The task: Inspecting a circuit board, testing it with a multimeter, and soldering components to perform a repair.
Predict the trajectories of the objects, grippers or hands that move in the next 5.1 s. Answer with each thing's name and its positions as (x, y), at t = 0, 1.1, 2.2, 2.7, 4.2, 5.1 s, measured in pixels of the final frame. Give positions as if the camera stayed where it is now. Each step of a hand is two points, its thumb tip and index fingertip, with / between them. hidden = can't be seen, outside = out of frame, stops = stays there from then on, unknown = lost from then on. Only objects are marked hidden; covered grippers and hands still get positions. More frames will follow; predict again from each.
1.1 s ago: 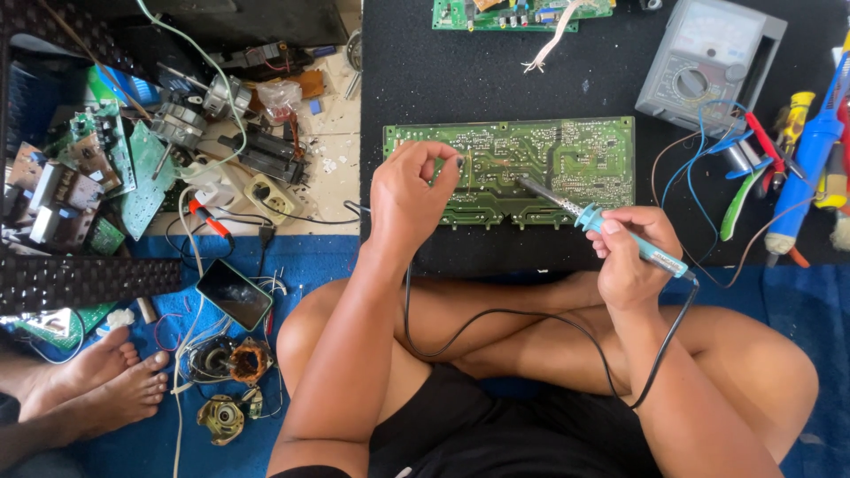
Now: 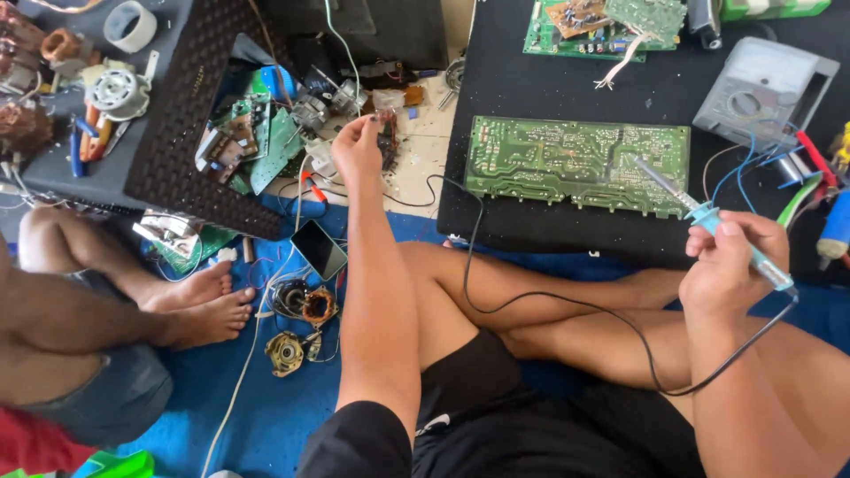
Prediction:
light blue soldering iron: (715, 223) (707, 226) (710, 205) (694, 205) (647, 214) (642, 213)
left hand: (375, 119)/(377, 118) (432, 117)/(434, 107) (584, 176)/(583, 159) (569, 159)/(570, 160) (557, 166)/(549, 172) (555, 170)/(554, 169)
right hand: (730, 230)/(733, 222) (721, 250)/(730, 233) (736, 212)/(737, 206) (716, 211)/(716, 205) (658, 212)/(655, 211) (652, 211)/(649, 211)

